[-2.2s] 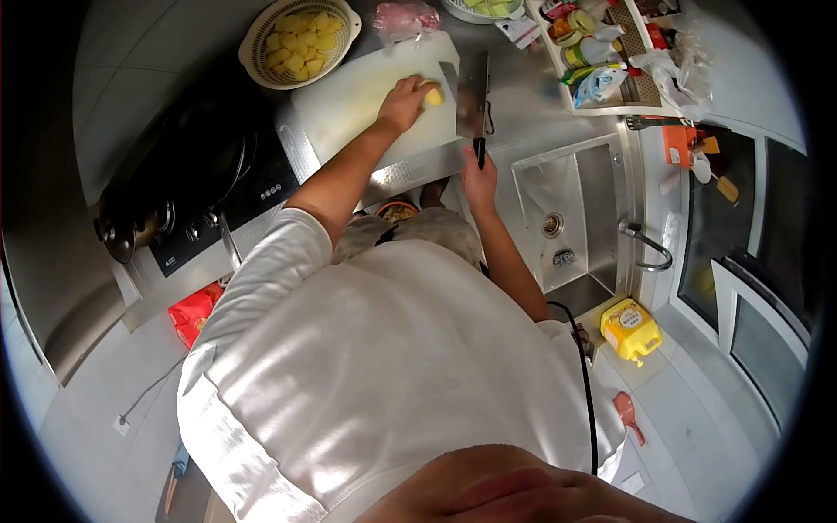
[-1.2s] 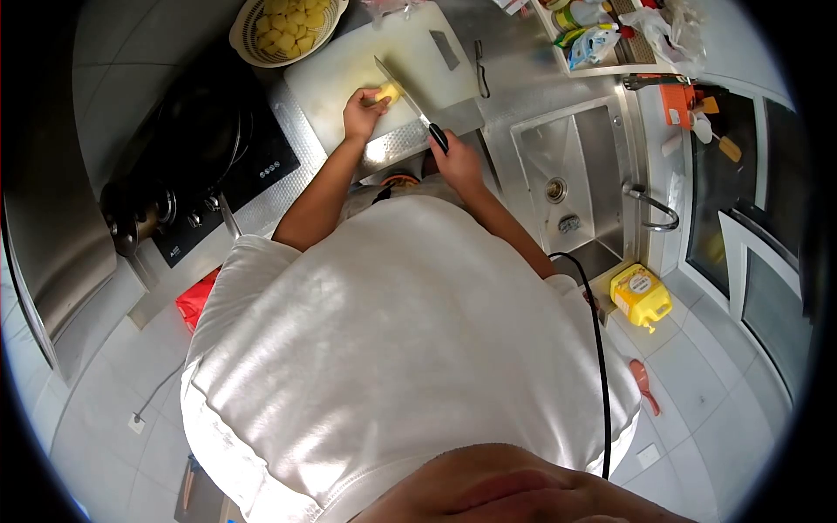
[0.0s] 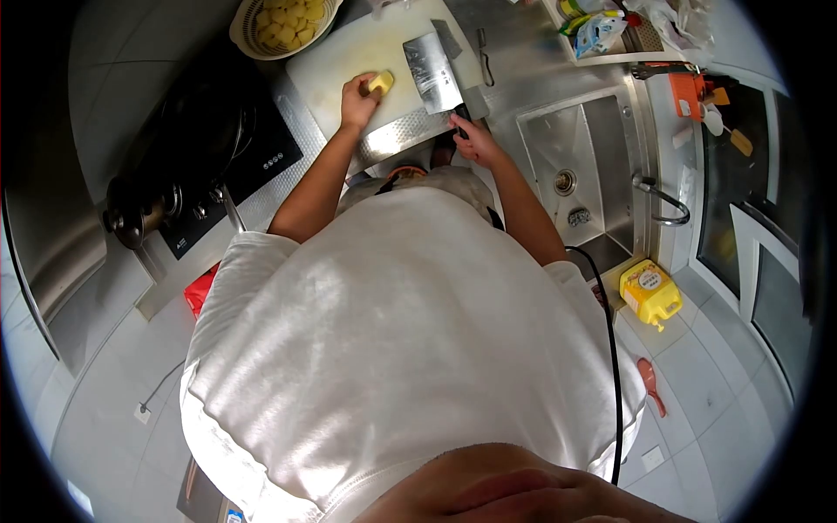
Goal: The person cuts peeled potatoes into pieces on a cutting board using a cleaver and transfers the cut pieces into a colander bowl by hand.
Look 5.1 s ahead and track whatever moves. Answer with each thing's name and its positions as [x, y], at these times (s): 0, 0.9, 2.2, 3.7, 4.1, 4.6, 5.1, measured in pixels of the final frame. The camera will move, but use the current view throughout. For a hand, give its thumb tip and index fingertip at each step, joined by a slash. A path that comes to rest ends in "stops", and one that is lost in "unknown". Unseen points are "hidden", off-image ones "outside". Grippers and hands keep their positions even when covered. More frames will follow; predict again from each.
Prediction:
steel cleaver with black handle: [435, 78] [403, 82] [413, 65] [379, 34] [456, 57] [440, 55] [447, 69]
peeled potato: [381, 84] [390, 87] [386, 90] [370, 88] [370, 88] [383, 75] [396, 62]
left hand: [381, 87]/[375, 78] [391, 85]/[382, 81] [379, 93]/[379, 83] [286, 12]/[290, 4] [424, 94]/[432, 80] [400, 68]/[406, 53] [402, 65]/[398, 57]
right hand: [454, 115]/[451, 129] [431, 121]/[442, 126] [434, 105]/[439, 117] [437, 71]/[430, 56] [480, 102]/[484, 92] [464, 103]/[465, 97] [466, 123]/[467, 117]

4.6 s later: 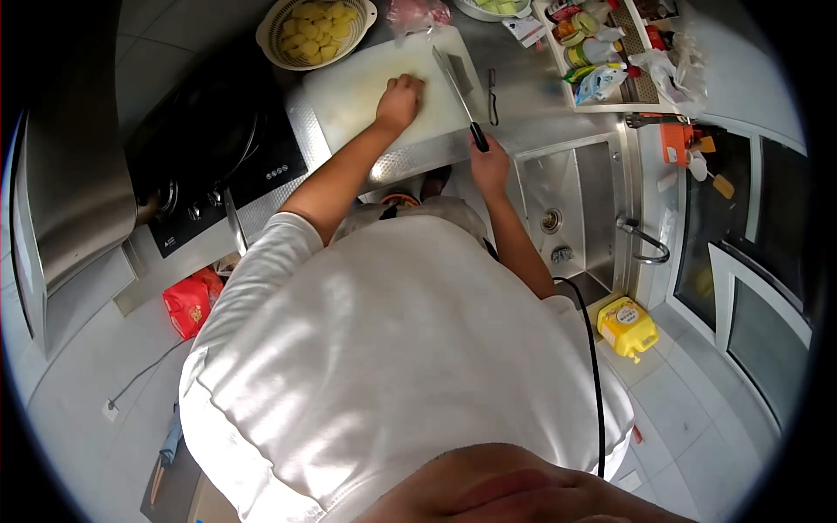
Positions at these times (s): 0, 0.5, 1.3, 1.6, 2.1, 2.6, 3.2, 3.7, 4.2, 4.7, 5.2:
steel cleaver with black handle: [456, 92] [460, 105] [422, 111] [411, 117] [401, 121] [400, 113] [413, 108] [432, 115] [439, 112] [403, 113] [395, 115]
peeled potato: [399, 102] [411, 92] [388, 116] stops
left hand: [415, 98]/[423, 84] [416, 96]/[413, 87] [392, 119]/[386, 110] [388, 119]/[380, 111] [389, 118]/[379, 111] [394, 125]/[383, 114] [391, 126]/[380, 112] [393, 121]/[388, 105] [383, 112]/[381, 101] [376, 117]/[371, 112] [376, 115]/[373, 113]
right hand: [473, 140]/[474, 133] [471, 159]/[472, 153] [438, 159]/[443, 154] [429, 164]/[435, 159] [424, 164]/[430, 160] [419, 156]/[425, 154] [436, 150]/[435, 151] [446, 163]/[444, 161] [451, 165]/[450, 163] [421, 159]/[426, 160] [411, 157]/[420, 160]

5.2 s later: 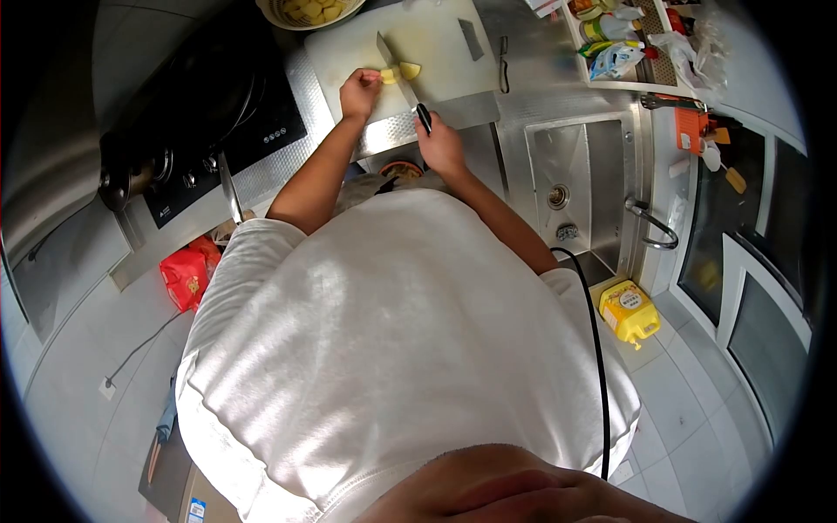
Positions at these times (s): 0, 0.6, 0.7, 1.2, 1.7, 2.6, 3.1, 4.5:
steel cleaver with black handle: [400, 76] [403, 76] [399, 75] [386, 69] [409, 67] [390, 70] [439, 63] [384, 24]
peeled potato: [388, 76] [376, 66] [376, 66] [376, 66] [378, 65] [367, 64] hidden hidden
left hand: [380, 77]/[377, 75] [368, 65]/[367, 66] [362, 68]/[362, 68] [357, 77]/[355, 75] [380, 66]/[374, 58] [364, 64]/[360, 62] [412, 74]/[409, 57] outside
right hand: [416, 119]/[425, 123] [420, 120]/[427, 123] [420, 120]/[427, 122] [413, 110]/[422, 114] [430, 111]/[438, 114] [413, 111]/[421, 115] [447, 113]/[454, 120] [438, 69]/[436, 48]

